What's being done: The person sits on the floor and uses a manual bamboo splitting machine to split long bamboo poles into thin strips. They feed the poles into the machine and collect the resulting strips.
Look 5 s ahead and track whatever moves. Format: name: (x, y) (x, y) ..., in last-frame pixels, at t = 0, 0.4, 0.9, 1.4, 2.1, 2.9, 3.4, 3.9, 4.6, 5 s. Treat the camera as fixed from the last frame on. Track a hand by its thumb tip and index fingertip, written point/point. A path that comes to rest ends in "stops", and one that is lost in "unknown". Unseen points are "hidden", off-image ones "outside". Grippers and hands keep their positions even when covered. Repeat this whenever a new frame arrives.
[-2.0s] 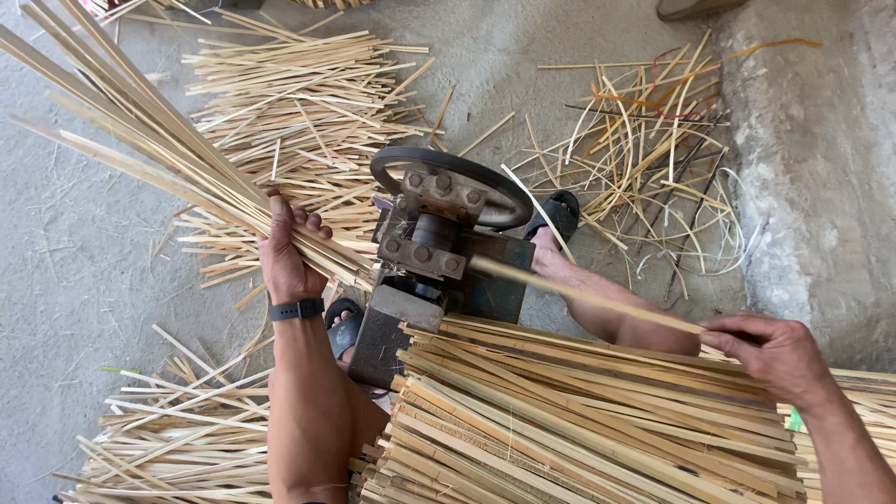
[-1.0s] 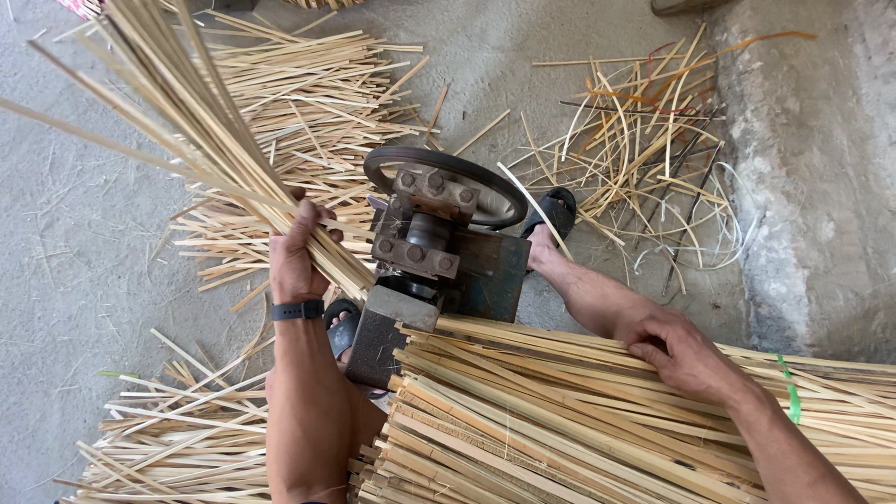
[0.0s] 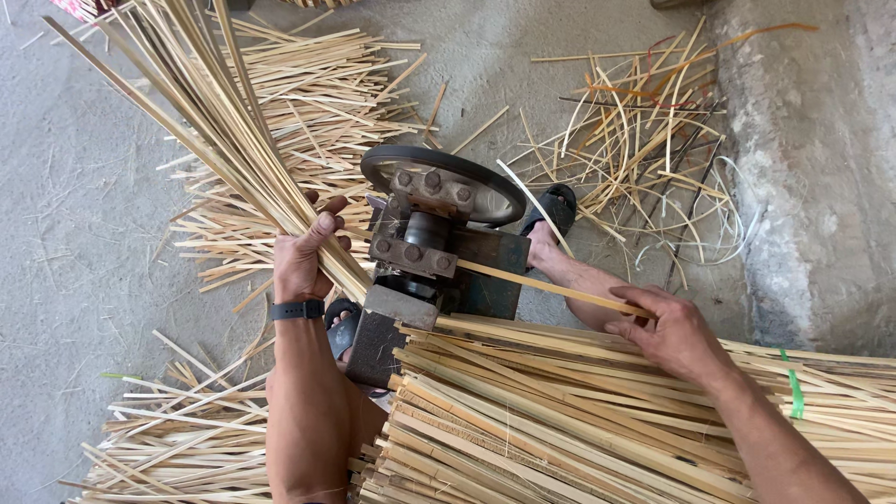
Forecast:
thick bunch of split bamboo strips: (238, 140) (231, 143) (197, 152) (230, 148) (188, 158) (193, 141) (225, 145) (220, 144) (19, 371) outside
thin bamboo strip: (560, 290) (162, 164) hidden hidden hidden hidden hidden hidden hidden hidden
thin bamboo strip: hidden hidden (606, 301) (386, 249) hidden hidden hidden hidden hidden hidden
thin bamboo strip: hidden hidden hidden (577, 333) (580, 301) hidden hidden hidden hidden hidden
thin bamboo strip: hidden hidden hidden hidden hidden hidden (588, 316) (552, 295) hidden hidden
left hand: (328, 214)/(313, 193) (324, 208)/(316, 191) (291, 209)/(287, 196) (328, 214)/(325, 204) (283, 207)/(293, 213) (289, 200)/(301, 205) (323, 212)/(314, 201) (333, 222)/(322, 203) (144, 342)/(143, 346) (187, 490)/outside
right hand: (613, 336)/(616, 305) (618, 359)/(615, 352) (677, 328)/(675, 325) (622, 346)/(624, 334) (661, 330)/(655, 327) (647, 348)/(642, 326) (683, 336)/(679, 327) (605, 330)/(605, 317) (583, 349)/(588, 341) (597, 333)/(600, 321)

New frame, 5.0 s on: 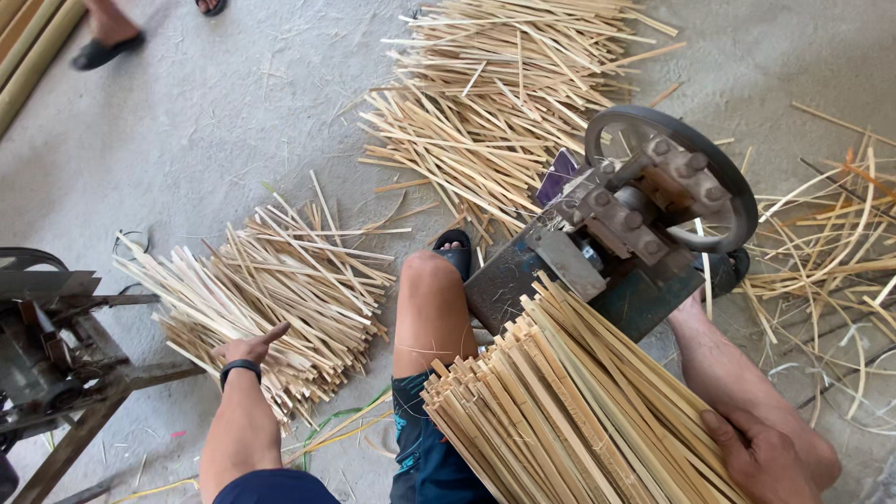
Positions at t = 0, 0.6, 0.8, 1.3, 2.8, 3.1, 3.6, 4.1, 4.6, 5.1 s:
slim bunch of split bamboo strips: hidden hidden hidden hidden hidden (532, 71) (475, 62) (524, 63) (538, 58) (493, 62)
thin bamboo strip: hidden (790, 440) (768, 414) (505, 100) (524, 67) hidden hidden hidden hidden hidden
thin bamboo strip: hidden hidden hidden hidden (689, 334) (528, 124) hidden hidden hidden hidden
thin bamboo strip: hidden hidden hidden hidden hidden hidden (715, 409) (740, 387) (564, 186) (470, 76)
left hand: (297, 312)/(214, 340) (499, 187)/(479, 153) (557, 162)/(547, 142) (556, 149)/(566, 150) (552, 140)/(555, 141) (549, 133)/(559, 144) (494, 119)/(522, 132) (538, 136)/(550, 144) (550, 131)/(557, 146) (508, 117)/(527, 133)
right hand: (708, 419)/(712, 411) (772, 444)/(779, 424) (734, 406)/(748, 384) (714, 432)/(716, 427) (729, 400)/(738, 377) (711, 436)/(710, 430) (762, 455)/(758, 446) (770, 429)/(768, 417) (706, 424)/(711, 411) (785, 470)/(786, 457)

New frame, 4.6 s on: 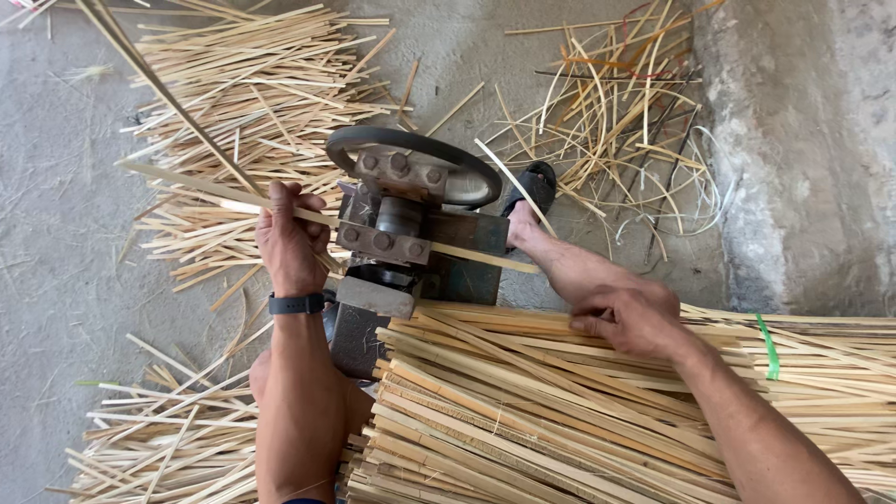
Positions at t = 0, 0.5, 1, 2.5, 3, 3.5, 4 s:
slim bunch of split bamboo strips: (203, 133) (166, 160) (211, 137) (193, 122) (183, 127) (193, 130) (194, 131)
thin bamboo strip: (329, 220) (152, 187) hidden hidden hidden hidden hidden
thin bamboo strip: hidden (574, 314) (539, 267) hidden hidden hidden hidden
thin bamboo strip: hidden hidden hidden (587, 277) (174, 179) hidden hidden
thin bamboo strip: hidden hidden hidden hidden (564, 302) (525, 265) (172, 172)
left hand: (273, 185)/(297, 190) (227, 197)/(264, 195) (281, 184)/(296, 186) (273, 191)/(286, 186) (258, 189)/(283, 192) stops
right hand: (578, 328)/(579, 313) (649, 323)/(645, 311) (604, 306)/(602, 282) (579, 301)/(579, 273) (625, 313)/(619, 310) (581, 307)/(586, 288) (633, 324)/(634, 317)

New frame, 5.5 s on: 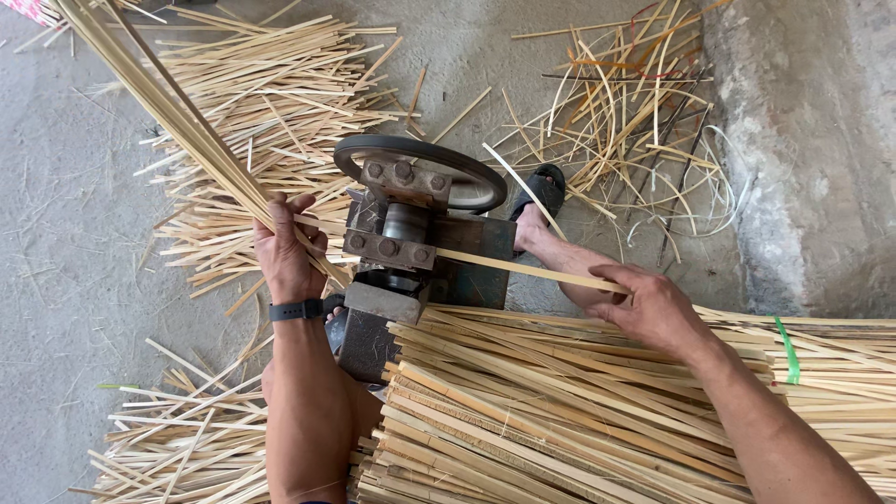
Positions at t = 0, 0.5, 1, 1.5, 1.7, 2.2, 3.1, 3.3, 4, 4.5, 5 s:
slim bunch of split bamboo strips: (203, 147) (207, 146) (199, 157) (202, 147) (199, 153) (184, 162) (202, 153) (192, 157) (211, 152) (225, 155) (182, 164)
thin bamboo strip: (532, 270) (187, 203) hidden hidden hidden hidden hidden hidden hidden hidden hidden
thin bamboo strip: hidden hidden (587, 299) (513, 270) (355, 236) (163, 194) hidden hidden hidden hidden hidden
thin bamboo strip: hidden hidden hidden hidden hidden (576, 285) (153, 180) (143, 179) hidden hidden hidden
thin bamboo strip: hidden hidden hidden hidden hidden hidden hidden hidden (509, 265) (191, 206) (155, 161)
left hand: (271, 201)/(282, 201) (276, 195)/(282, 203) (275, 205)/(281, 196) (295, 207)/(291, 201) (286, 201)/(289, 202) (259, 199)/(268, 205) (284, 203)/(286, 205) (270, 201)/(275, 208) (288, 209)/(284, 198) (293, 198)/(292, 196) (259, 198)/(266, 208)
right hand: (592, 319)/(590, 287) (618, 329)/(615, 325) (664, 314)/(662, 315) (594, 303)/(592, 293) (585, 332)/(590, 312) (654, 309)/(651, 299) (612, 348)/(610, 341) (624, 355)/(621, 346) (593, 308)/(591, 291) (599, 359)/(595, 346) (607, 354)/(610, 343)

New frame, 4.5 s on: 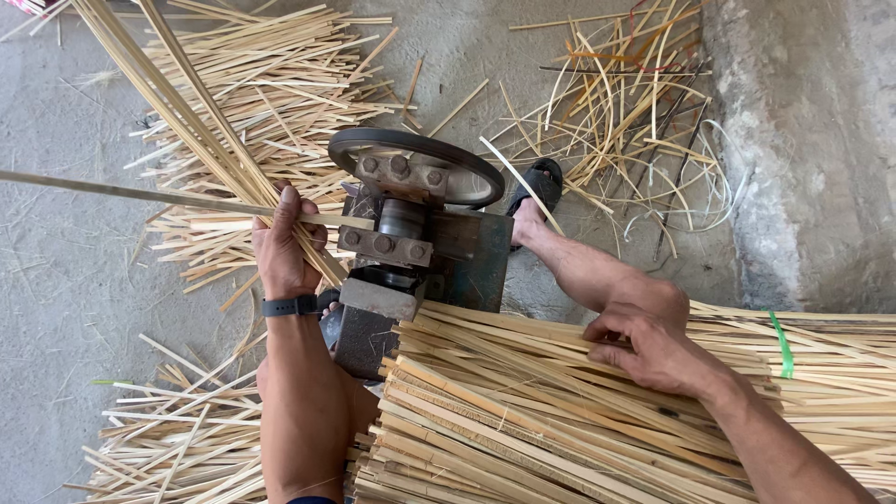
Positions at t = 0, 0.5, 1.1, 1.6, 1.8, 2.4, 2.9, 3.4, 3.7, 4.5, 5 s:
slim bunch of split bamboo strips: (217, 147) (172, 156) (171, 154) (202, 152) (202, 148) (213, 145) (180, 159) (208, 145) (156, 163) (217, 148) (164, 155)
thin bamboo strip: (182, 200) (143, 154) hidden hidden hidden hidden hidden hidden hidden hidden hidden
thin bamboo strip: hidden hidden (569, 323) (596, 287) (568, 279) (156, 188) hidden hidden hidden hidden hidden
thin bamboo strip: hidden hidden hidden hidden hidden hidden (578, 280) (150, 175) (112, 180) hidden hidden
thin bamboo strip: hidden hidden hidden hidden hidden hidden hidden hidden (585, 302) (258, 206) hidden
left hand: (287, 192)/(286, 190) (252, 192)/(259, 202) (255, 194)/(263, 203) (276, 196)/(276, 188) (281, 201)/(277, 186) (282, 197)/(280, 188) (265, 202)/(266, 197) (289, 197)/(281, 186) (245, 200)/(254, 204) (297, 200)/(286, 194) (253, 197)/(259, 199)
right hand: (595, 354)/(591, 342) (603, 349)/(606, 339) (675, 341)/(675, 336) (700, 324)/(700, 314) (650, 315)/(650, 302) (625, 340)/(622, 331) (632, 307)/(627, 288) (620, 337)/(613, 324) (668, 323)/(662, 318) (613, 332)/(616, 327) (625, 343)/(625, 335)

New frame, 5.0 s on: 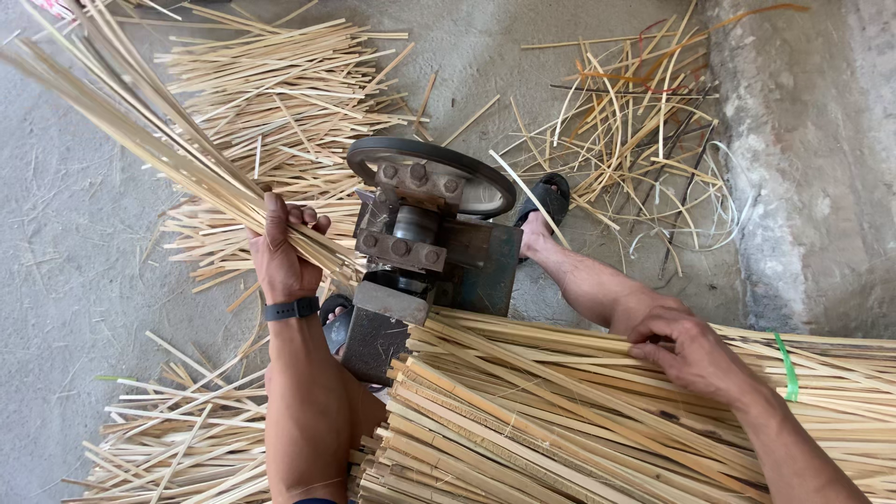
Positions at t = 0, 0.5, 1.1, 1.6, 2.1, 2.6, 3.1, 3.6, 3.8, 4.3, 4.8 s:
slim bunch of split bamboo strips: (189, 154) (237, 159) (241, 155) (241, 149) (245, 154) (239, 134) (226, 140) (198, 157) (218, 141) (225, 146) (213, 143)
thin bamboo strip: hidden (574, 339) (581, 310) (587, 285) (584, 296) (400, 243) (214, 186) hidden hidden hidden hidden
thin bamboo strip: hidden hidden hidden hidden hidden hidden (587, 337) (578, 297) (540, 278) (215, 190) hidden
thin bamboo strip: hidden hidden hidden hidden hidden hidden hidden hidden hidden (588, 310) (522, 273)
left hand: (272, 197)/(277, 200) (305, 202)/(294, 184) (311, 202)/(296, 185) (323, 210)/(304, 193) (318, 213)/(300, 191) (310, 201)/(299, 188) (293, 195)/(292, 195) (279, 200)/(276, 194) (305, 205)/(287, 185) (288, 195)/(286, 183) (302, 202)/(285, 186)
right hand: (631, 355)/(631, 347) (655, 371)/(658, 359) (673, 369)/(665, 360) (687, 334)/(678, 320) (682, 332)/(673, 316) (619, 337)/(616, 321) (693, 358)/(690, 345) (676, 328)/(677, 320) (617, 322)/(619, 295) (648, 340)/(642, 331) (588, 314)/(588, 282)

